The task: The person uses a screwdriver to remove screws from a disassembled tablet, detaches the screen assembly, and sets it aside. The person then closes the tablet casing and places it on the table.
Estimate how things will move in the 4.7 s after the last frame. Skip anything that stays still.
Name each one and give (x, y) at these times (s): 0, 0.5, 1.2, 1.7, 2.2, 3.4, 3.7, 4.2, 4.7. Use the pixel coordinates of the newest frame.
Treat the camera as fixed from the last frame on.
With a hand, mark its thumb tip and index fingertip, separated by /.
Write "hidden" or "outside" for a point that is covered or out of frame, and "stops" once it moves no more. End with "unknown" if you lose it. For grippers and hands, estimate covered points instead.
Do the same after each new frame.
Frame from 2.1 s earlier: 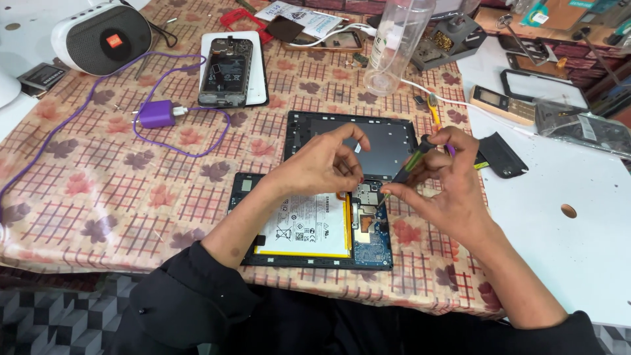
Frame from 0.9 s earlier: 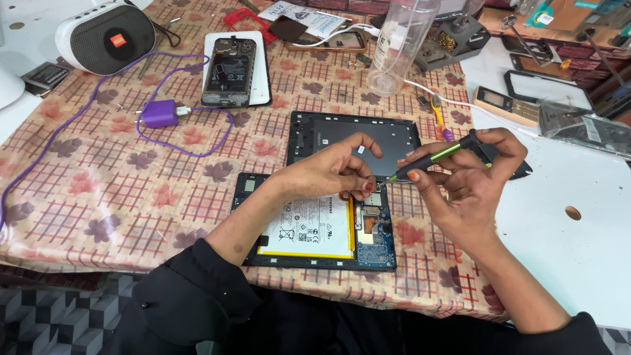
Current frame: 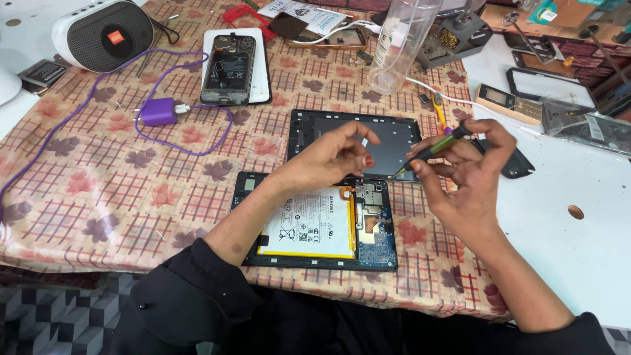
black and green screwdriver: (431, 151) (420, 154) (421, 154) (421, 154) (408, 153) (426, 156) (413, 162) (402, 148) (404, 150)
left hand: (365, 162)/(376, 144) (362, 166)/(372, 150) (362, 170)/(373, 153) (361, 170)/(372, 155) (362, 172)/(372, 157) (363, 168)/(371, 158) stops
right hand: (420, 162)/(466, 129) (410, 166)/(451, 129) (411, 167)/(452, 131) (410, 166)/(452, 130) (404, 169)/(427, 133) (409, 154)/(459, 126) (394, 166)/(438, 137) (396, 159)/(420, 118) (398, 170)/(421, 136)

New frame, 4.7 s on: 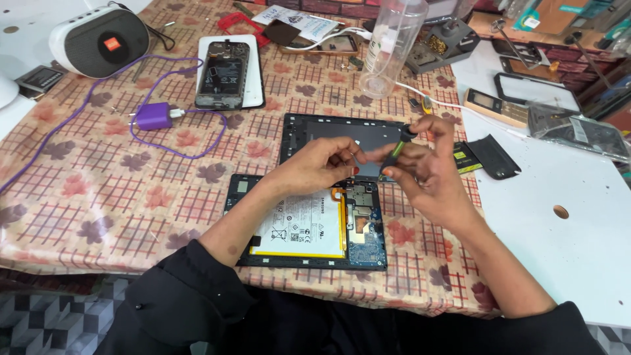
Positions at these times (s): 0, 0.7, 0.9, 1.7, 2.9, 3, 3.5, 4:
black and green screwdriver: (395, 153) (423, 158) (424, 152) (442, 149) (431, 183) (432, 192) (396, 199) (397, 194)
gray Samsung tablet back cover: (348, 147) (347, 148) (345, 147) (367, 124) (330, 177) (318, 186) (314, 213) (313, 209)
left hand: (354, 171)/(361, 162) (291, 132)/(285, 110) (298, 129)/(293, 110) (289, 119)/(309, 95) (265, 191)/(271, 178) (262, 208)/(270, 194) (268, 263)/(278, 188) (277, 255)/(282, 163)
right hand: (390, 173)/(411, 139) (409, 164)/(422, 159) (411, 164)/(413, 155) (435, 147)/(431, 137) (416, 192)/(396, 178) (406, 208)/(395, 193) (395, 256)/(370, 169) (394, 233)/(371, 156)

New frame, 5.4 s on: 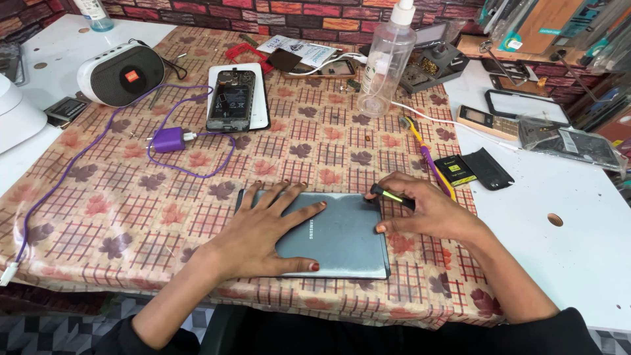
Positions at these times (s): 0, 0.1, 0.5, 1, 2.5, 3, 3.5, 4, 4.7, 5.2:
black and green screwdriver: (395, 197) (394, 198) (391, 201) (391, 188) (362, 193) (360, 193) (357, 194) (354, 195) (390, 179) (389, 197)
gray Samsung tablet back cover: (312, 234) (312, 233) (315, 239) (316, 240) (85, 213) (72, 192) stops
opened black smartphone: (231, 101) (231, 101) (231, 101) (231, 101) (231, 101) (231, 101) (231, 101) (234, 97) (354, 208) (356, 234)
small phone circuit board: (236, 78) (236, 78) (236, 78) (236, 78) (236, 78) (236, 78) (236, 78) (242, 81) (386, 200) (395, 237)
left hand: (313, 271)/(319, 206) (314, 268)/(319, 206) (319, 278)/(330, 216) (325, 258)/(317, 210) (117, 247)/(108, 209) (113, 216)/(98, 191) (244, 131)/(229, 104) (251, 110)/(234, 77) (324, 237)/(356, 181) (340, 234)/(353, 207)
right hand: (378, 236)/(369, 201) (380, 236)/(369, 196) (384, 241)/(374, 200) (381, 230)/(371, 193) (359, 200)/(356, 184) (359, 202)/(354, 185) (355, 204)/(351, 185) (353, 206)/(346, 186) (377, 227)/(370, 187) (380, 232)/(378, 208)

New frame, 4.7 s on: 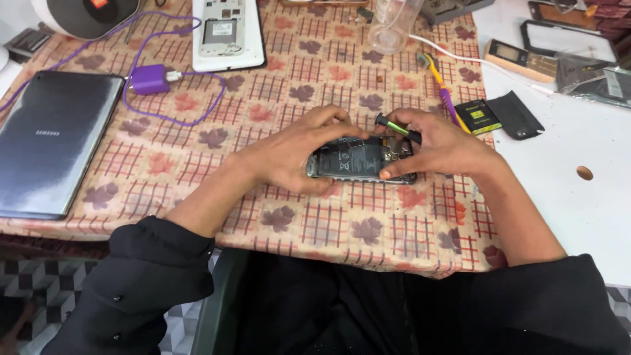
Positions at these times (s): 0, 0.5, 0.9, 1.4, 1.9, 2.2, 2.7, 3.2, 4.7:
black and green screwdriver: (400, 129) (398, 149) (400, 125) (410, 107) (415, 114) (410, 101) (402, 134) (407, 132) (408, 109)
opened black smartphone: (361, 160) (363, 186) (361, 186) (362, 186) (361, 185) (352, 173) (351, 172) stops
small phone circuit board: (396, 152) (404, 191) (403, 187) (403, 187) (402, 187) (391, 171) (389, 168) (385, 165) (389, 144)
left hand: (327, 190)/(363, 131) (345, 187)/(359, 159) (361, 177)/(362, 157) (366, 215)/(383, 165) (368, 216)/(381, 163) (357, 199)/(366, 153) (357, 195)/(360, 151) (355, 194)/(359, 148) (352, 200)/(367, 131)
right hand: (384, 181)/(378, 137) (387, 186)/(385, 161) (401, 142)/(391, 136) (408, 95)/(443, 43) (410, 101)/(433, 67) (417, 116)/(410, 75) (393, 169)/(389, 150) (403, 151)/(397, 140) (424, 129)/(412, 95)

